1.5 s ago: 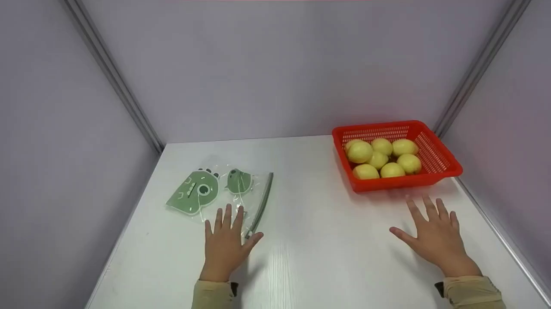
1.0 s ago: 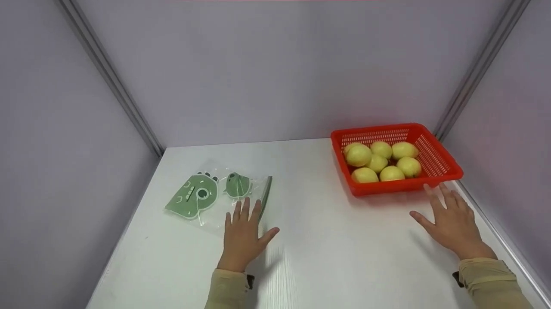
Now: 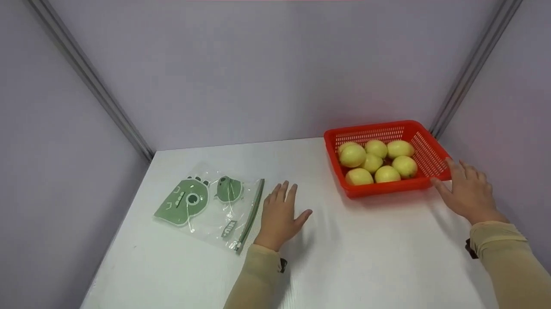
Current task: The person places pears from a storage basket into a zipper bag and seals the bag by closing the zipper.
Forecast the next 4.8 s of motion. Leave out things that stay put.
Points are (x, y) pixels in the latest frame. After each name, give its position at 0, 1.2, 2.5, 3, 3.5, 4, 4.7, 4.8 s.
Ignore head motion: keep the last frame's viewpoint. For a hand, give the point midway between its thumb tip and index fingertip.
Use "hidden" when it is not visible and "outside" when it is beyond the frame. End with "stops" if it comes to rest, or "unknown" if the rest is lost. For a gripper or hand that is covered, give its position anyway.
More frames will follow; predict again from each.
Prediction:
red plastic basket: (389, 159) (389, 158) (387, 158) (380, 162) (372, 167) (363, 171) (360, 175) (360, 175)
left hand: (301, 197) (343, 182) (344, 185) (335, 190) (326, 196) (317, 203) (291, 209) (277, 210)
right hand: (439, 169) (446, 165) (447, 167) (440, 172) (434, 176) (426, 181) (421, 184) (416, 183)

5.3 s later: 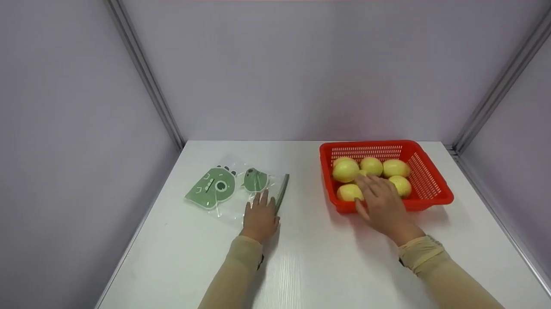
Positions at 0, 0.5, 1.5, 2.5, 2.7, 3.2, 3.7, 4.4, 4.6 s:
clear zipper bag with green print: (238, 192) (238, 192) (237, 190) (241, 191) (242, 191) (241, 195) (244, 198) stops
left hand: (274, 207) (262, 214) (258, 222) (265, 210) (267, 210) (274, 205) (268, 196) stops
right hand: (354, 190) (300, 203) (285, 202) (276, 203) (276, 203) (275, 208) (285, 213) (294, 212) (295, 213)

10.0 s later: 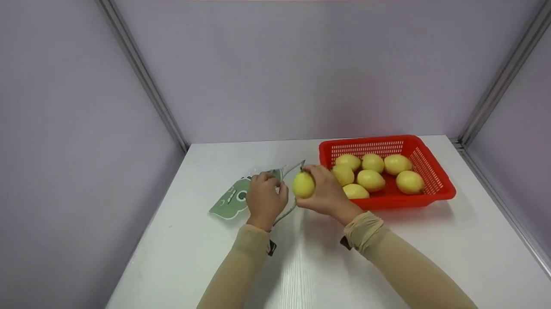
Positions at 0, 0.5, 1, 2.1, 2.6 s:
clear zipper bag with green print: (258, 197) (258, 198) (261, 202) (264, 211) (266, 210)
yellow pear: (304, 185) (289, 193) (288, 208) (288, 217) (288, 217)
right hand: (298, 185) (284, 194) (282, 198) (383, 176) (370, 179)

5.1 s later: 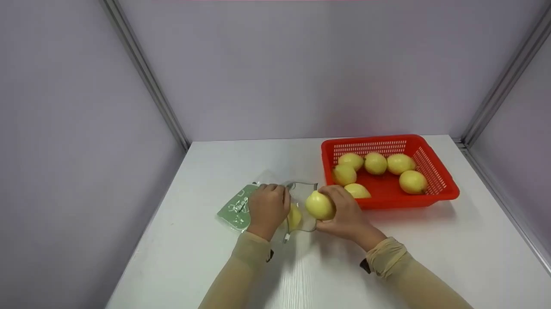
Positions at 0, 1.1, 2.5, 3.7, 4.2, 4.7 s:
yellow pear: (320, 205) (285, 190) hidden hidden hidden hidden
yellow pear: (412, 182) (412, 182) (412, 182) (402, 178) (393, 170) (353, 181)
left hand: (283, 190) (277, 185) (272, 184) stops
right hand: (317, 207) (288, 194) (376, 179) (393, 178) (386, 170) (348, 182)

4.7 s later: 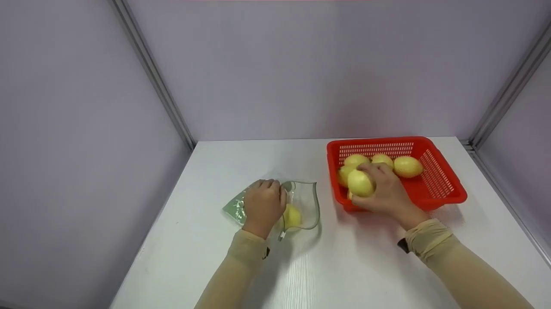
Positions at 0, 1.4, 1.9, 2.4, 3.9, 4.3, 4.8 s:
yellow pear: (361, 183) (290, 199) stops
yellow pear: (361, 193) (361, 193) (361, 193) (359, 193) (357, 183) (325, 198) (301, 202)
left hand: (278, 186) (271, 170) (278, 181) (275, 186) (278, 183) (280, 179) (281, 178)
right hand: (354, 183) (300, 203) (358, 184) (356, 195) (354, 183) (321, 199) (298, 202)

